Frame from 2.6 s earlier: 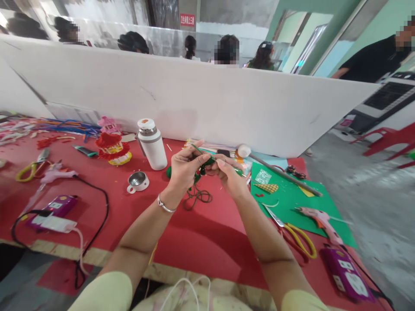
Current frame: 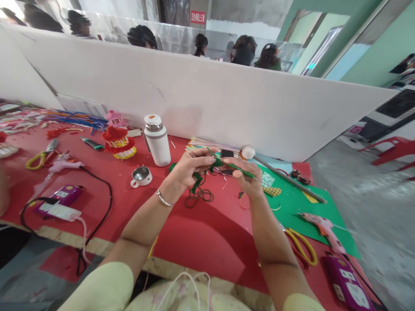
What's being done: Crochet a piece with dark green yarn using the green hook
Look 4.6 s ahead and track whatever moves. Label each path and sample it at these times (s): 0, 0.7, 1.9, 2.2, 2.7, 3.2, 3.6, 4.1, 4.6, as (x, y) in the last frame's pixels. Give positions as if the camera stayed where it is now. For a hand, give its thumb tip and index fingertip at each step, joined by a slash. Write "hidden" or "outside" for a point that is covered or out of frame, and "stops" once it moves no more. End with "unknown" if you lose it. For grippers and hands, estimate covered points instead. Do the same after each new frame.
green crochet hook: (241, 170) (246, 174) (237, 176) (239, 173) (245, 174) (247, 174) (245, 174) (251, 178) (243, 171)
dark green crochet piece: (209, 169) (209, 170) (214, 172) (215, 172) (213, 171) (216, 172) (215, 172) (210, 173) (216, 177)
left hand: (217, 160)/(217, 152) (214, 164)/(217, 156) (218, 158)/(219, 152) (220, 160)/(220, 154) (216, 162)/(218, 153) (219, 162)/(219, 152) (219, 162)/(219, 153) (214, 164)/(218, 156) (225, 166)/(223, 155)
right hand: (232, 174)/(224, 161) (238, 175)/(226, 166) (224, 171)/(225, 161) (229, 170)/(226, 161) (231, 175)/(230, 165) (233, 176)/(230, 165) (229, 176)/(228, 165) (231, 180)/(229, 171) (230, 171)/(226, 162)

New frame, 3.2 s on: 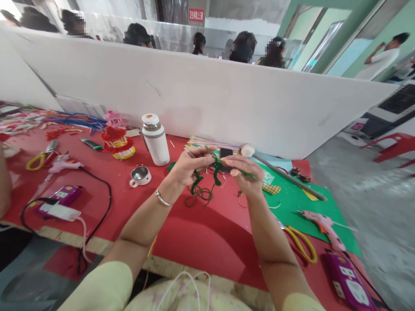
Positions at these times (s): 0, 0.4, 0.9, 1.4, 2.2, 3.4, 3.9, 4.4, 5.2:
dark green crochet piece: (213, 170) (212, 170) (206, 172) (213, 175) (215, 171) (223, 169) (218, 169) (220, 166) (211, 169)
left hand: (215, 160)/(215, 150) (216, 160)/(216, 151) (211, 163)/(215, 154) (222, 164)/(220, 153) (216, 159)/(214, 148) (223, 164)/(220, 153) (221, 163)/(219, 156) (218, 161)/(219, 156) (215, 165)/(214, 166)
right hand: (229, 174)/(227, 163) (226, 174)/(225, 163) (228, 178)/(225, 169) (227, 169)/(223, 161) (226, 163)/(220, 157) (233, 163)/(230, 158) (233, 161)/(227, 159) (225, 162)/(222, 158) (230, 169)/(225, 169)

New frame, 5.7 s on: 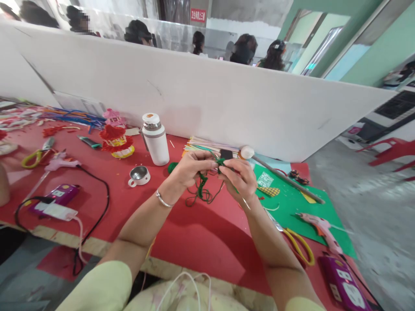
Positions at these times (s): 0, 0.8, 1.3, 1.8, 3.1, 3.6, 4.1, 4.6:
green crochet hook: (233, 184) (239, 171) (243, 179) (223, 176) (227, 164) (227, 167) (229, 160) (212, 172)
dark green crochet piece: (211, 173) (220, 171) (218, 171) (200, 176) (189, 165) (187, 168) (188, 175) (191, 161)
left hand: (219, 165)/(219, 159) (222, 165)/(219, 160) (220, 164)/(218, 154) (210, 157)/(209, 150) (195, 154)/(200, 145) (193, 157)/(199, 148) (193, 164)/(201, 157) unknown
right hand: (219, 175)/(219, 170) (228, 168)/(223, 162) (226, 173)/(223, 166) (211, 167)/(208, 160) (210, 163)/(203, 154) (211, 170)/(203, 160) (221, 161)/(211, 163) (202, 164)/(200, 154)

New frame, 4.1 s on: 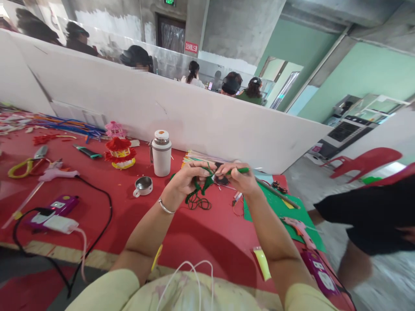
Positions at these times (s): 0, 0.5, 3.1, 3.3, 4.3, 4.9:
green crochet hook: (237, 171) (224, 180) (240, 181) (240, 181) (235, 187) (242, 180)
dark green crochet piece: (205, 182) (207, 172) (218, 177) (218, 177) (217, 177) (218, 181)
right hand: (231, 172)/(222, 174) (215, 174)/(214, 167) (230, 174)/(226, 172) (229, 174)/(226, 171) (224, 179)/(224, 173) (233, 179)/(230, 174)

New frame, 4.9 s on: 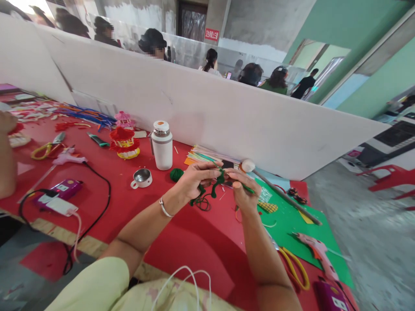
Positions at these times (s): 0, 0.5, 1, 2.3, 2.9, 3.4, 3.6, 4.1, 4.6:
green crochet hook: (244, 186) (245, 185) (249, 187) (241, 189) (249, 183) (243, 195) (236, 198) (248, 196) (243, 191)
left hand: (222, 173)/(222, 166) (221, 174)/(222, 167) (222, 175)/(223, 169) (226, 173)/(223, 167) (222, 180)/(225, 176) (221, 175)/(222, 173) (224, 175)/(223, 171) (215, 185)/(219, 185) (228, 178)/(226, 174)
right hand: (233, 184)/(230, 176) (235, 185)/(228, 176) (237, 188)/(235, 179) (228, 181)/(229, 174) (241, 181)/(234, 181) (228, 188)/(223, 182) (224, 188)/(223, 181) (231, 193)/(224, 191) (228, 187)/(230, 178)

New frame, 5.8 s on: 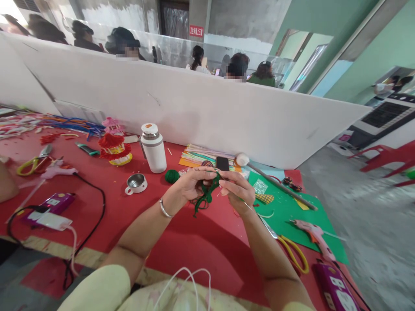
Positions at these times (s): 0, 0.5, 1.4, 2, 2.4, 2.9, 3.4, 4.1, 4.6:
green crochet hook: (236, 193) (242, 193) (237, 184) (236, 188) (233, 196) (243, 190) (246, 191) (245, 194) (243, 194)
dark green crochet piece: (209, 188) (205, 187) (211, 189) (215, 181) (214, 187) (210, 184) (206, 189) (211, 188) (205, 190)
left hand: (217, 175)/(214, 175) (213, 176)/(212, 174) (220, 179)/(219, 171) (218, 174)/(215, 170) (221, 175)/(219, 166) (216, 176)/(218, 166) (213, 179)/(217, 171) stops
right hand: (222, 190)/(220, 183) (223, 191)/(221, 183) (230, 183)/(224, 180) (220, 183)/(220, 176) (220, 186)/(220, 179) (227, 188)/(223, 181) (232, 191)/(226, 187) (229, 193)/(225, 187) (227, 194)/(222, 190)

